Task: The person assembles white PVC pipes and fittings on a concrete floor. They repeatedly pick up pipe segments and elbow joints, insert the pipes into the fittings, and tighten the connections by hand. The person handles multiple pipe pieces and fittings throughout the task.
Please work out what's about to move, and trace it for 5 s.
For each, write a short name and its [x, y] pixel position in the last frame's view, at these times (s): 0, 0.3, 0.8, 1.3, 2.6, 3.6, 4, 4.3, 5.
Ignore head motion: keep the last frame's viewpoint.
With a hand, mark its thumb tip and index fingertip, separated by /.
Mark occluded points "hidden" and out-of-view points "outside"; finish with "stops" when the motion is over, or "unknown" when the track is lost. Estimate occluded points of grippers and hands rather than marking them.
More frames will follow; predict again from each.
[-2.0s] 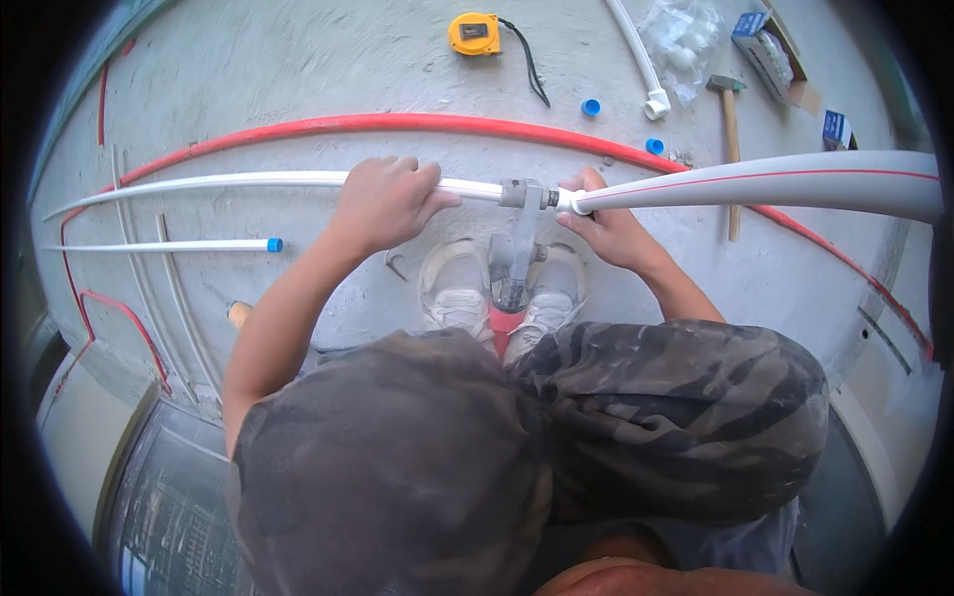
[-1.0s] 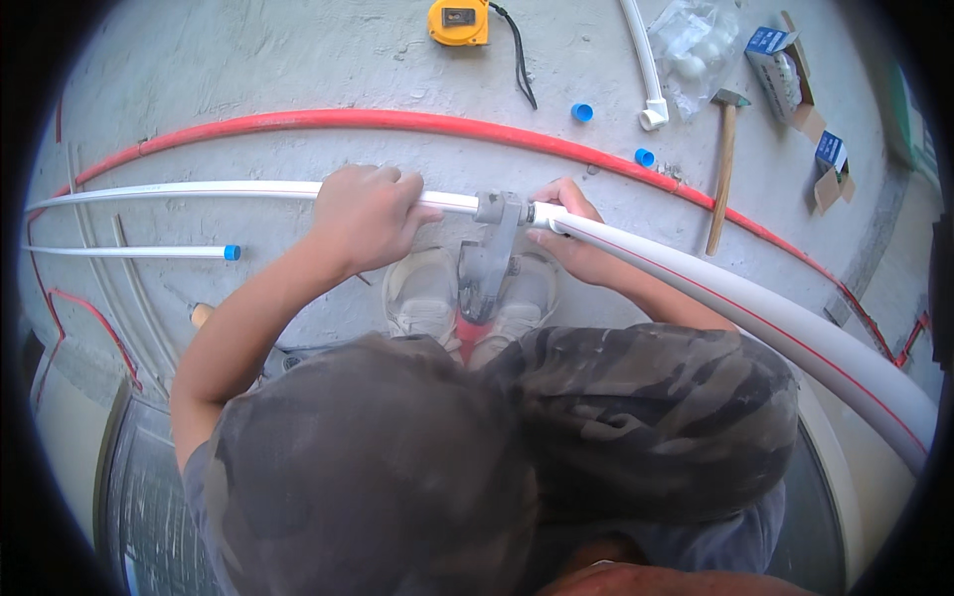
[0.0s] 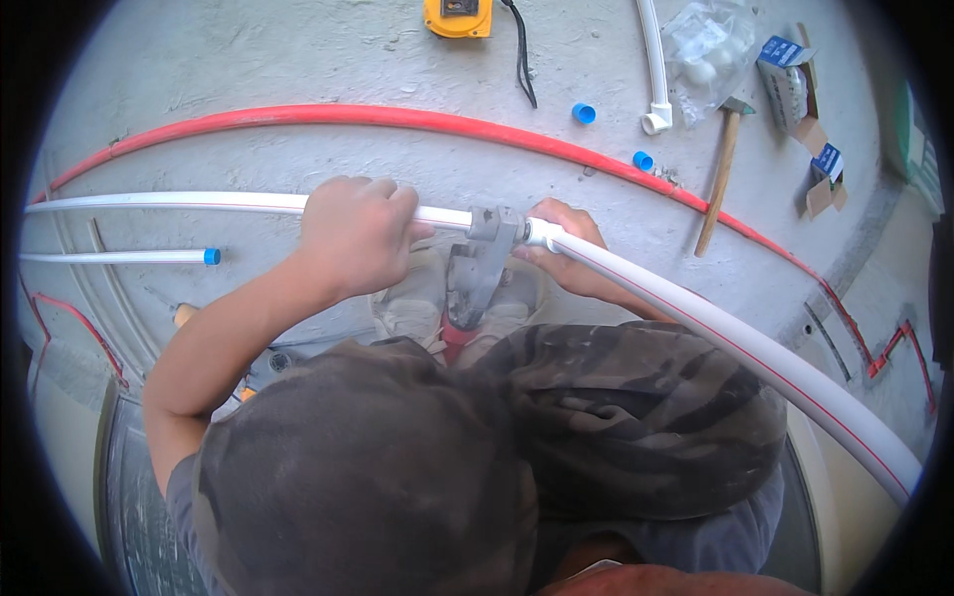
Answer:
long white pipe with red stripe: [250, 201] [252, 201] [255, 205] [266, 203] [265, 199] [205, 199] stops
white pipe with elbow fitting: [738, 340] [746, 314] [740, 344] [722, 385] [734, 371] [708, 139] [704, 147] [708, 147] [722, 152]
left hand: [420, 226]/[390, 221] [420, 233]/[392, 221] [421, 231]/[394, 227] [428, 230]/[399, 226] [428, 227]/[400, 225] [428, 199]/[397, 191] stops
right hand: [519, 254]/[526, 230] [523, 266]/[534, 240] [521, 262]/[524, 244] [515, 259]/[519, 244] [513, 255]/[518, 242] [501, 226]/[511, 213] [502, 228]/[505, 210] [503, 227]/[505, 209] [505, 227]/[508, 203]

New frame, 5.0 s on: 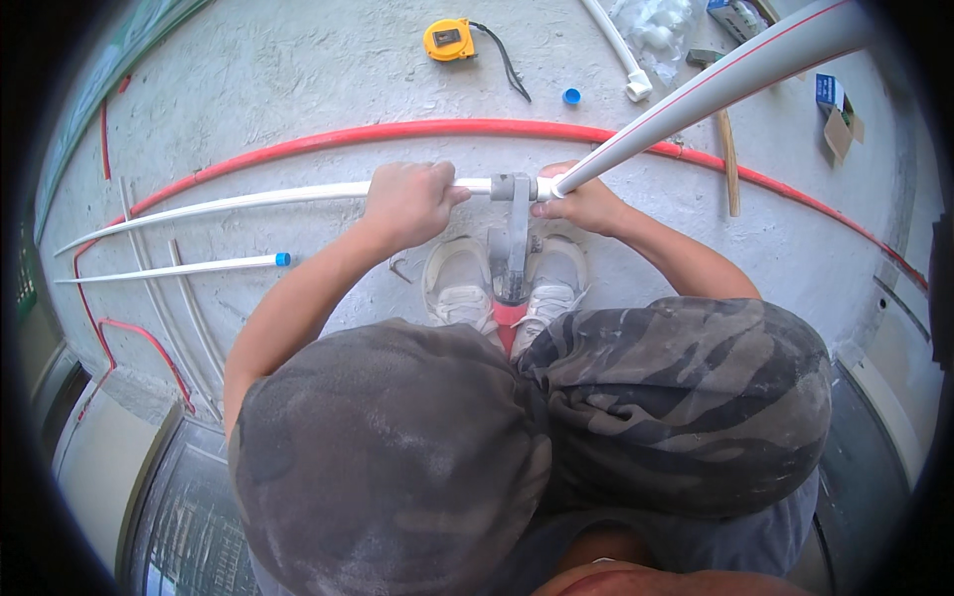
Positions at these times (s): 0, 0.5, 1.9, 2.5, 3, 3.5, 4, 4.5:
long white pipe with red stripe: [283, 194] [281, 195] [358, 213] stops
white pipe with elbow fitting: [701, 94] [710, 106] [809, 339] [803, 359] [827, 332] [830, 373] [825, 389] [822, 396]
left hand: [462, 194]/[438, 192] [462, 197]/[441, 192] [557, 236]/[527, 224] [562, 245]/[529, 231] [557, 243]/[527, 237] [564, 247]/[534, 241] [556, 245]/[527, 240] [564, 242]/[534, 239]
right hand: [536, 216]/[536, 196] [544, 211]/[547, 186] [634, 261]/[643, 215] [618, 267]/[631, 221] [615, 267]/[623, 220] [603, 269]/[618, 223] [597, 268]/[617, 222] [593, 267]/[616, 220]

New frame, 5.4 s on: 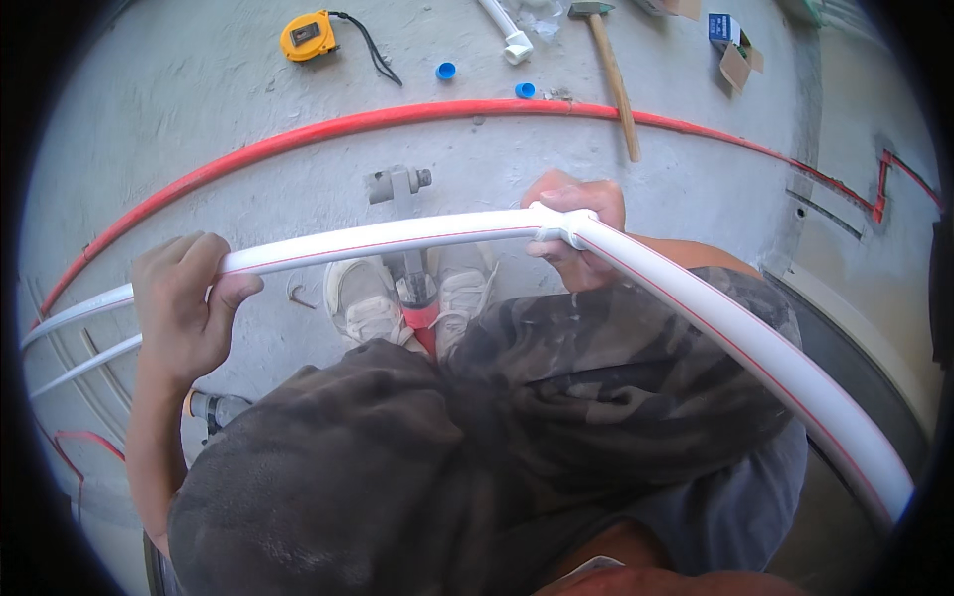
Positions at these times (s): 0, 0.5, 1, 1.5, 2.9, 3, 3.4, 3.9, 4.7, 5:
long white pipe with red stripe: [283, 255] [283, 253] [278, 249] [262, 219] [295, 263] [302, 255] [276, 215] [269, 198] [263, 206] [256, 208]
white pipe with elbow fitting: [760, 346] [754, 325] [742, 305] [741, 240] [757, 373] [767, 381] [762, 310] [764, 259] [765, 248] [766, 226]
left hand: [265, 277]/[208, 280] [271, 278]/[208, 283] [270, 267]/[210, 271] [276, 231]/[209, 251] [267, 287]/[196, 296] [270, 281]/[198, 293] [272, 233]/[208, 248] [279, 213]/[213, 235] [282, 218]/[215, 238] [283, 215]/[206, 239]
right hand: [522, 261]/[533, 218] [525, 251]/[536, 203] [519, 242]/[536, 204] [521, 219]/[535, 176] [594, 210]/[651, 163] [606, 212]/[654, 166] [587, 189]/[605, 137] [568, 183]/[571, 140] [560, 191]/[572, 151] [556, 185]/[575, 142]

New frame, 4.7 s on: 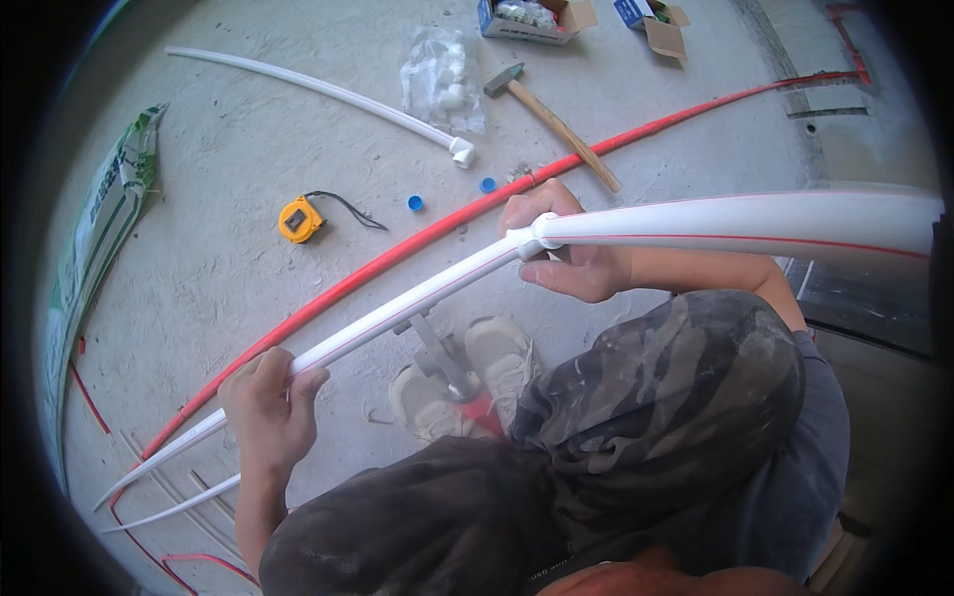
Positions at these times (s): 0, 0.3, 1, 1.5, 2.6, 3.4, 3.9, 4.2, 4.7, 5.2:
long white pipe with red stripe: [309, 362] [304, 365] [309, 375] [307, 351] [307, 356] [304, 365] [307, 362] [339, 375] [348, 401] [304, 305]
white pipe with elbow fitting: [738, 222] [730, 199] [744, 274] [730, 206] [749, 297] [738, 279] [743, 283] [764, 385] [716, 405] [749, 156]
left hand: [324, 368]/[282, 390] [322, 367]/[276, 392] [326, 379]/[285, 401] [324, 354]/[279, 377] [332, 360]/[286, 380] [332, 368]/[284, 391] [334, 368]/[287, 390] [333, 397]/[290, 408] [334, 422]/[284, 431] [312, 314]/[278, 346]
right hand: [527, 273]/[515, 238] [526, 267]/[512, 231] [535, 273]/[525, 237] [537, 259]/[515, 232] [532, 266]/[518, 239] [527, 274]/[517, 245] [529, 274]/[520, 244] [545, 292]/[541, 254] [550, 311]/[550, 279] [530, 173]/[528, 136]

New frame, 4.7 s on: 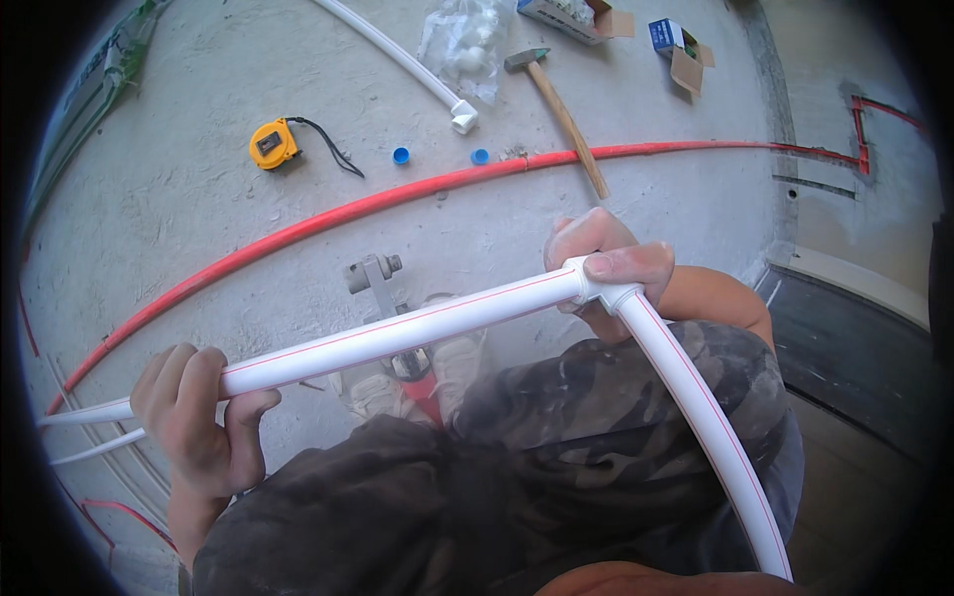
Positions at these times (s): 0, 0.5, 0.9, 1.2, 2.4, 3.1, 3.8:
long white pipe with red stripe: [298, 361] [258, 233] [275, 205] [239, 101] [273, 171] [169, 179] [127, 231]
white pipe with elbow fitting: [715, 429] [785, 209] [798, 235] [804, 83] [762, 83] [649, 32] outside
left hand: [279, 384]/[217, 384] [277, 246]/[227, 278] [350, 214]/[285, 246] [346, 106]/[246, 163] [398, 180]/[309, 236] [309, 126]/[255, 160] [188, 170]/[171, 192]
right hand: [549, 302]/[580, 266] [557, 153]/[571, 115] [652, 171]/[598, 99] [794, 105]/[691, 29] [712, 67]/[693, 101] [591, 55]/[562, 80] [314, 54]/[325, 61]

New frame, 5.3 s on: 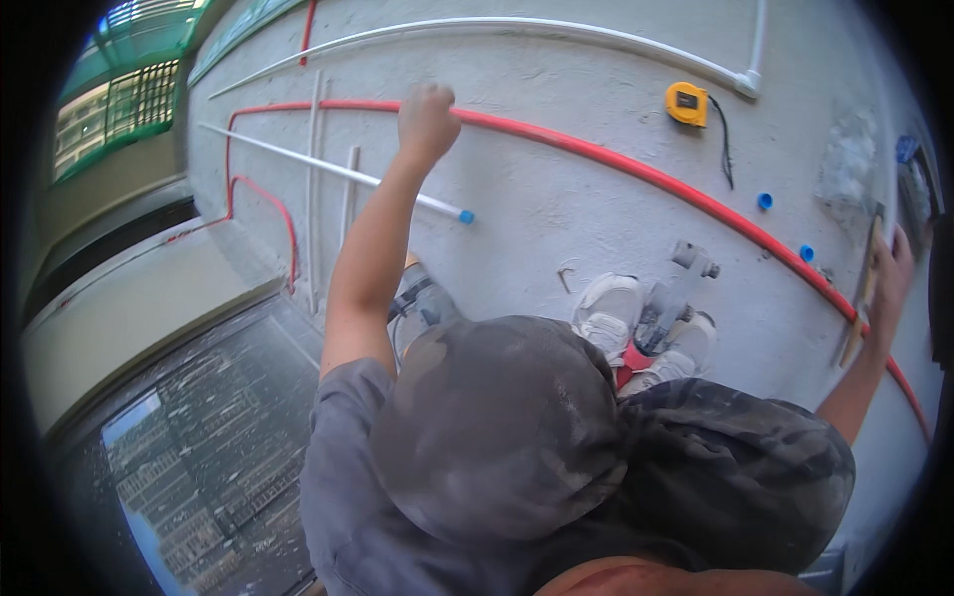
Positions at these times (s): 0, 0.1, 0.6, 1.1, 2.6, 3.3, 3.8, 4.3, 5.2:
white pipe with elbow fitting: [888, 186] [898, 186] [863, 76] [863, 76] [898, 427] [874, 518] [888, 369] [881, 362] [882, 403]
shorter straight white pipe: [331, 167] [331, 167] [327, 174] [570, 208] [473, 223] [366, 230] [155, 418] [151, 392] [338, 200]
small blue pipe cap: [467, 216] [467, 216] [637, 190] hidden [765, 337] [762, 330] stops
left hand: [451, 115]/[457, 104] [423, 174]/[429, 165] [552, 178]/[548, 176] [633, 231]/[627, 231] [558, 180]/[548, 186] [522, 193]/[449, 221] [329, 361]/[289, 394] [313, 341]/[282, 389] [576, 237]/[552, 217]
right hand: [877, 231]/[879, 219] [879, 241]/[886, 225] [809, 215]/[831, 180] [704, 299]/[713, 286] [805, 405]/[818, 351] [807, 459]/[860, 394] [828, 354]/[843, 294] [828, 349]/[841, 291] [826, 316]/[841, 285]

